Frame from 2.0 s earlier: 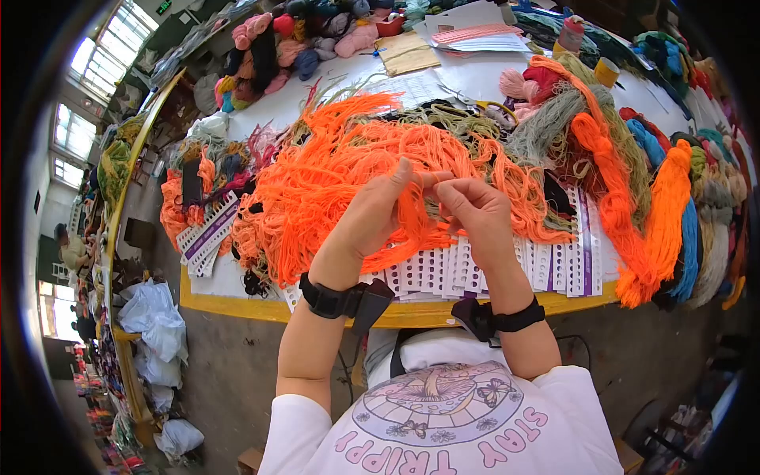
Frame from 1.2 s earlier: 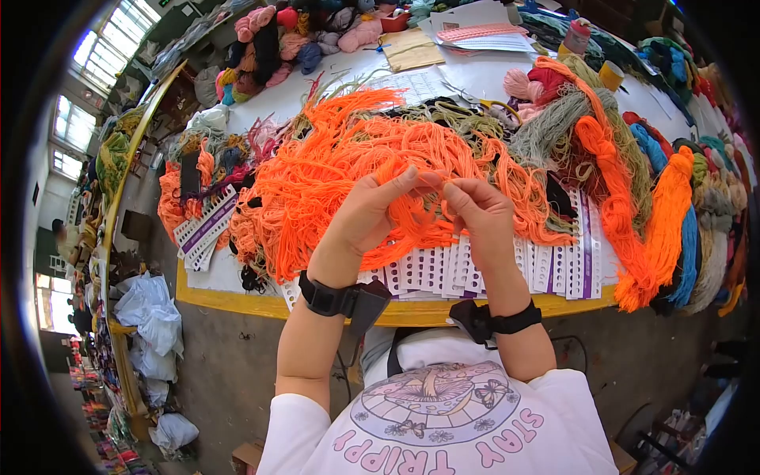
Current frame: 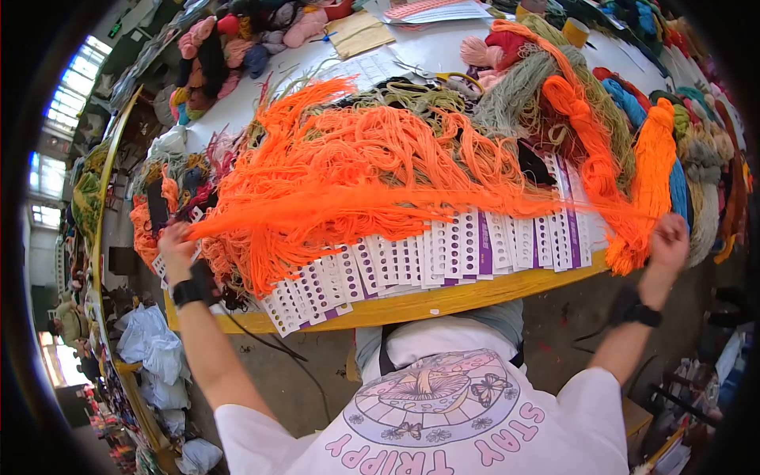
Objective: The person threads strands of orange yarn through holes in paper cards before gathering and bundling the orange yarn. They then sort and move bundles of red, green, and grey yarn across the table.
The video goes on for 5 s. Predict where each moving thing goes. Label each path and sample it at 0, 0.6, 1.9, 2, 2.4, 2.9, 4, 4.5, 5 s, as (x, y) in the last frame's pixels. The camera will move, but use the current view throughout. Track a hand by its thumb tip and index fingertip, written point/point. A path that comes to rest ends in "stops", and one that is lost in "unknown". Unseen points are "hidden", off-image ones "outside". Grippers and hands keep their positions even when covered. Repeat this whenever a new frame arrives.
bright orange yarn bundle: (285, 214) (323, 213) (323, 217) (322, 217) (322, 221) (312, 210) (263, 214) (271, 212) (275, 209)
orange yarn strand: (570, 207) (544, 250) (503, 224) (503, 223) (471, 210) (396, 199) hidden hidden hidden
white and purple punched card: hidden (468, 254) (484, 247) (483, 247) (480, 244) (479, 242) hidden hidden hidden
left hand: (170, 225)/(170, 226) (471, 216)/(475, 217) (472, 218)/(473, 220) (471, 216)/(471, 218) (448, 203)/(452, 204) (298, 161)/(298, 169) (342, 149)/(384, 153) (360, 155)/(394, 154) (363, 156)/(400, 151)
right hand: (681, 219)/(681, 228) (506, 204)/(474, 214) (482, 221)/(482, 217) (481, 221)/(482, 217) (478, 217)/(486, 222) (487, 209)/(484, 206) (397, 171)/(389, 169) (424, 157)/(410, 166) (403, 174)/(399, 176)

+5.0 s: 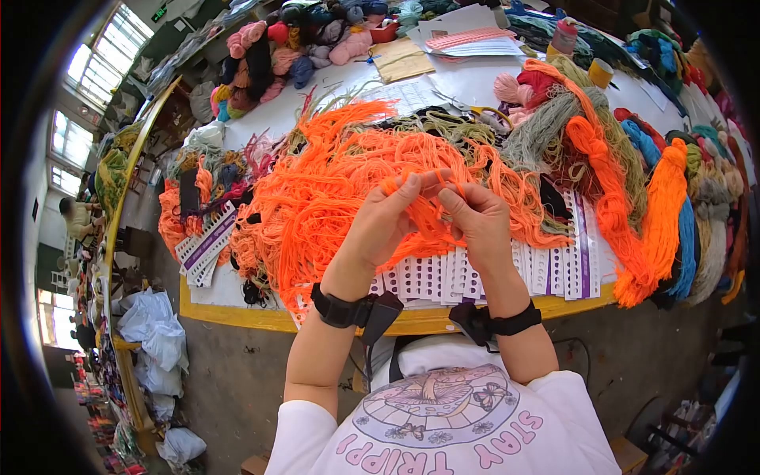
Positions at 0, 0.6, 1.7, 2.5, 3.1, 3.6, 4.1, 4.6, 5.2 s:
bright orange yarn bundle: (327, 208) (323, 207) (372, 223) (371, 231) (373, 227) (384, 227) (350, 214) (358, 206) (366, 206)
orange yarn strand: hidden hidden (574, 276) (578, 278) (573, 276) (569, 260) (428, 215) hidden hidden
left hand: (412, 173)/(442, 173) (352, 171)/(372, 174) (519, 239)/(520, 243) (498, 239)/(491, 243) (500, 236)/(496, 241) (495, 226)/(502, 229) (335, 162)/(339, 168) (481, 186)/(499, 197) (477, 184)/(485, 189)
right hand: (443, 193)/(439, 194) (501, 173)/(496, 185) (531, 236)/(516, 237) (526, 227)/(522, 232) (516, 242)/(517, 238) (518, 231)/(521, 241) (524, 228)/(523, 227) (483, 209)/(478, 204) (493, 209)/(490, 205)

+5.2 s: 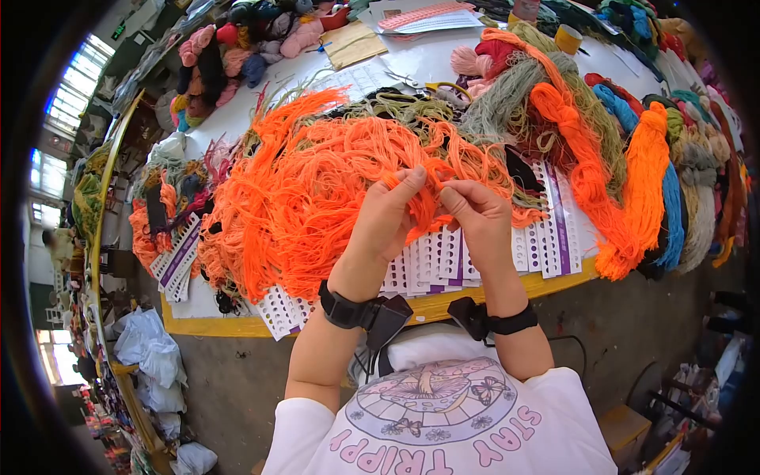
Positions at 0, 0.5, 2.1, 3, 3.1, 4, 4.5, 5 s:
bright orange yarn bundle: (303, 208) (300, 214) (302, 214) (308, 213) (281, 224) (346, 205) (338, 220) (330, 220)
orange yarn strand: hidden hidden hidden (561, 224) (572, 242) (564, 221) (562, 214) (555, 219)
left hand: (420, 167)/(431, 173) (418, 172)/(430, 173) (412, 176)/(421, 175) (196, 206)/(195, 196) (167, 220)/(166, 217) (494, 208)/(495, 212) (495, 218)/(492, 220) (481, 221)/(482, 223)
right hand: (443, 194)/(441, 189) (452, 191)/(442, 188) (441, 195)/(438, 192) (641, 229)/(643, 231) (675, 256)/(675, 261) (511, 215)/(507, 214) (520, 206)/(512, 208) (503, 216)/(503, 216)

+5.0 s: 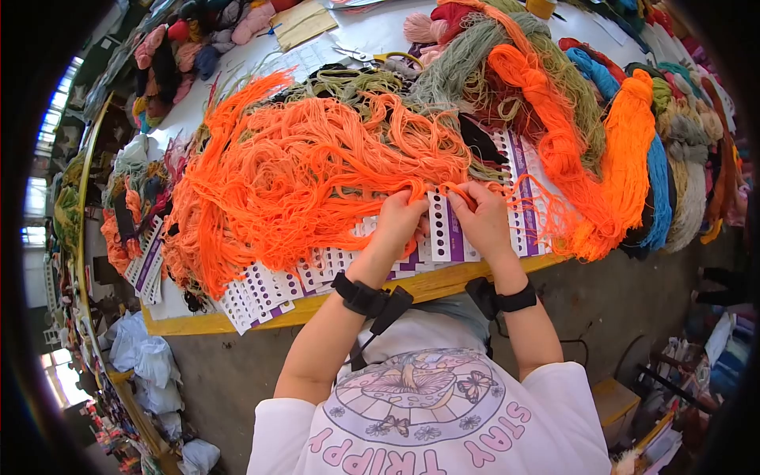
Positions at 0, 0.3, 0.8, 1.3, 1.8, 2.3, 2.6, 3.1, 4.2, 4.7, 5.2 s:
bright orange yarn bundle: (267, 214) (269, 211) (269, 212) (278, 191) (235, 197) (231, 213) (235, 212) (235, 213) (233, 219) (237, 213) (250, 218)
orange yarn strand: (517, 196) (518, 197) (512, 199) (399, 189) hidden hidden hidden hidden hidden hidden hidden
left hand: (430, 201)/(432, 203) (435, 195)/(438, 199) (407, 191)/(415, 193) (331, 151)/(331, 162) (289, 142)/(345, 143) (344, 163)/(379, 162) (341, 159)/(370, 164) (342, 161)/(368, 161) (347, 166)/(370, 168) (330, 161)/(352, 163) (135, 210)/(139, 213)
right hand: (454, 195)/(456, 195) (447, 202)/(450, 195) (447, 200)/(455, 200) (435, 205)/(455, 183) (401, 191)/(400, 177) (384, 183)/(379, 181) (391, 180)/(383, 181) (380, 183)/(375, 179) (416, 166)/(378, 176) (386, 176)/(388, 176) (685, 267)/(683, 275)

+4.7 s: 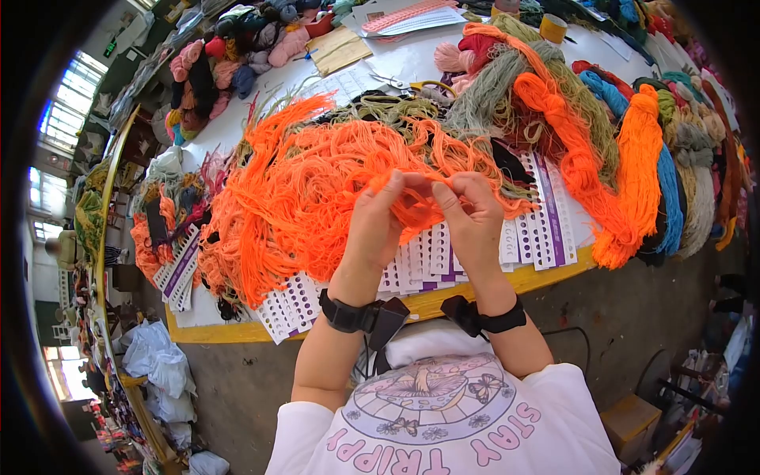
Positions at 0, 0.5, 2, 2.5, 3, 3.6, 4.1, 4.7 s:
bright orange yarn bundle: (303, 214) (288, 233) (340, 224) (337, 230) (341, 224) (323, 215) (296, 199) (297, 208)
orange yarn strand: hidden (620, 274) (565, 244) (551, 241) (547, 228) (394, 194) hidden hidden
left hand: (392, 173)/(411, 175) (172, 215)/(176, 218) (488, 211)/(487, 219) (480, 210)/(480, 217) (455, 200)/(461, 203) (297, 158)/(298, 161) (397, 158)/(436, 165) (414, 173)/(427, 170)
right hand: (442, 187)/(442, 188) (699, 267)/(697, 275) (509, 204)/(502, 208) (493, 214)/(495, 209) (495, 213)/(499, 215) (500, 205)/(504, 199) (427, 192)/(421, 187) (446, 186)/(437, 186)

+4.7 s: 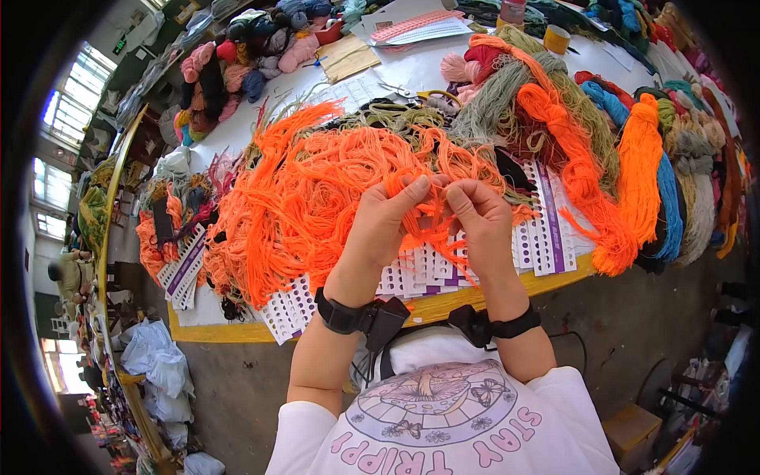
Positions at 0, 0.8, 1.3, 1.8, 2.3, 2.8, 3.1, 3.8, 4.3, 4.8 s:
bright orange yarn bundle: (309, 208) (302, 215) (304, 214) (325, 216) (328, 210) (352, 221) (346, 218) stops
orange yarn strand: hidden hidden hidden (516, 217) (630, 281) (514, 224) (520, 210) (507, 214) (501, 217) (496, 220)
white and purple punched card: hidden hidden hidden hidden hidden (494, 253) (497, 247) (508, 245) stops
left hand: (421, 177)/(434, 175) (418, 183)/(427, 181) (412, 177)/(433, 182) (284, 185)/(282, 185) (290, 173)/(302, 166) (499, 221)/(500, 222) (491, 222)/(491, 222) (493, 219)/(495, 223) (478, 209)/(480, 211) (483, 211)/(478, 222)
right hand: (452, 191)/(443, 191) (446, 195)/(440, 196) (444, 194)/(435, 195) (602, 209)/(601, 209) (658, 247)/(650, 239) (512, 223)/(509, 223) (519, 214)/(513, 213) (510, 220)/(513, 215) (507, 222)/(510, 220) (514, 207)/(511, 216)

